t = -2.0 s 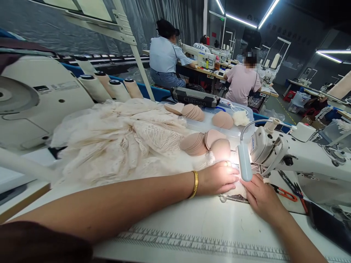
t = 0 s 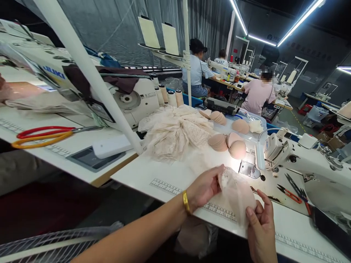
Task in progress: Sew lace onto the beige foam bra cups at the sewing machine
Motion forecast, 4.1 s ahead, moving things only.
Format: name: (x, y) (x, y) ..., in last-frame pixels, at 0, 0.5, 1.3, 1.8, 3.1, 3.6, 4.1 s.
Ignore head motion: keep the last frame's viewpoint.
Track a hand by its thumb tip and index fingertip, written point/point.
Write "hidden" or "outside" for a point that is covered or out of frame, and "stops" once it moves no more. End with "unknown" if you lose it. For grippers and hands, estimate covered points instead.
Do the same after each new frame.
beige foam bra cup with lace: (238, 195) (241, 201) (239, 204) (240, 204) (246, 187) (247, 185) (247, 184)
left hand: (225, 165)/(228, 169) (237, 191)/(245, 205) (242, 181)/(244, 187) (241, 180)/(243, 189) (236, 194)/(237, 197) (240, 191)/(238, 192) (240, 188)/(239, 191)
right hand: (250, 207)/(256, 191) (248, 213)/(256, 196) (252, 200)/(255, 189) (252, 200)/(256, 189) (259, 184)/(251, 183) (261, 182)/(251, 180) (262, 183)/(253, 182)

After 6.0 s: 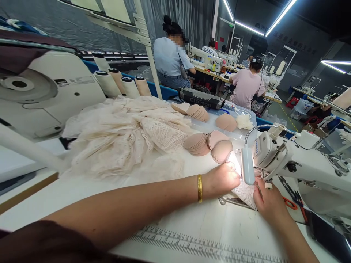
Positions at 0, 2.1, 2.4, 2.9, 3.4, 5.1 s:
right hand: (258, 187)/(251, 182) (254, 191)/(243, 183) (254, 192)/(243, 184) (254, 189)/(243, 178) (257, 186)/(252, 182) (251, 192)/(244, 193)

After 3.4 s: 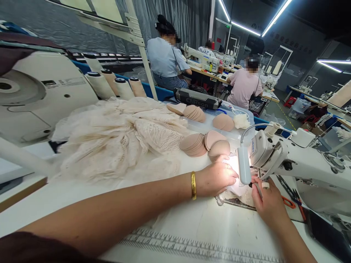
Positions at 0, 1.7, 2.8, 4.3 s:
beige foam bra cup with lace: (238, 188) (235, 187) (234, 158) (234, 158)
cream lace piece: (163, 168) (163, 168) (161, 191) (213, 211)
right hand: (255, 186)/(250, 182) (249, 192)/(242, 194) (242, 198)/(237, 195) (225, 191)/(226, 187)

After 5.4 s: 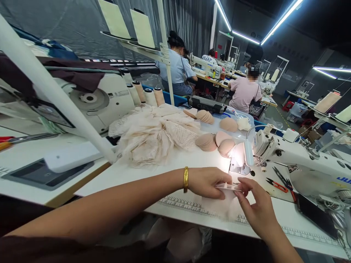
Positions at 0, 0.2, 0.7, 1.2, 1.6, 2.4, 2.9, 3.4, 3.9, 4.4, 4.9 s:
cream lace piece: (225, 202) (225, 168) (224, 156) (222, 158) (222, 157) (218, 152) (217, 151) (233, 177) (223, 188) (225, 188) (228, 188)
beige foam bra cup: (228, 188) (227, 168) (234, 174) (236, 176) (237, 176) (236, 178) (236, 177) (236, 175) (224, 190) (228, 191) (231, 190)
left hand: (222, 196)/(231, 190) (215, 167)/(217, 167) (230, 177)/(227, 181) (230, 176)/(228, 180) (234, 182)/(232, 180) (236, 171)/(239, 171) (237, 166)/(237, 169) (230, 175)/(238, 176) (230, 189)/(232, 181) (224, 171)/(228, 174) (230, 173)/(234, 175)
right hand: (238, 192)/(237, 180) (240, 181)/(239, 172) (242, 182)/(234, 182) (246, 184)/(236, 180) (246, 183)/(237, 180) (247, 177)/(241, 174) (247, 177)/(241, 173) (241, 177)/(241, 170) (231, 201)/(229, 187) (234, 194)/(241, 178) (235, 193)/(244, 178)

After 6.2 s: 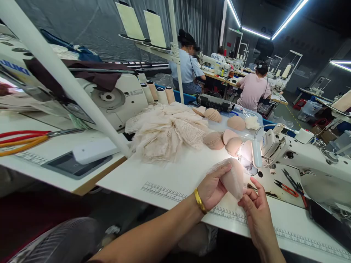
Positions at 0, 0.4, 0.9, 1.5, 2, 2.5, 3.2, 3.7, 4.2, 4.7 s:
cream lace piece: (231, 176) (238, 183) (248, 199) (251, 197) (248, 195) (247, 185) (248, 181) stops
beige foam bra cup: (233, 179) (240, 189) (248, 183) (250, 183) (248, 180) (248, 174) stops
left hand: (232, 165)/(232, 164) (239, 198)/(247, 195) (231, 187)/(235, 194) (234, 187)/(238, 192) (233, 184)/(235, 189) (236, 177)/(233, 178) (235, 173)/(237, 175) stops
right hand: (247, 193)/(251, 179) (249, 195)/(249, 181) (256, 181)/(246, 180) (259, 180)/(251, 179) (258, 179)/(250, 179) (259, 179)/(250, 178) (261, 179)/(255, 180) (262, 174)/(257, 170) (263, 173)/(259, 170) (263, 174)/(260, 171)

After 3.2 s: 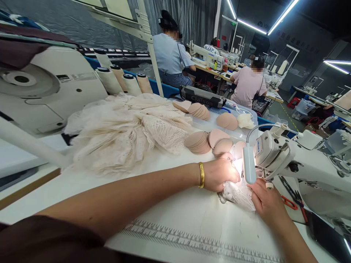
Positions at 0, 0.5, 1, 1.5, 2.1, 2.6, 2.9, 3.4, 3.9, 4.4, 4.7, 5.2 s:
left hand: (224, 184)/(226, 187) (225, 182)/(227, 185) (224, 181)/(229, 184) (225, 182)/(229, 186) (228, 205)/(232, 184) (228, 189)/(236, 192) (227, 183)/(238, 190) (229, 177)/(234, 184) stops
right hand: (256, 190)/(249, 191) (257, 185)/(251, 179) (259, 184)/(254, 179) (258, 184)/(254, 181) (250, 189)/(243, 187) (259, 189)/(249, 192) (255, 189)/(245, 189) (254, 185)/(245, 184) (258, 185)/(254, 184) stops

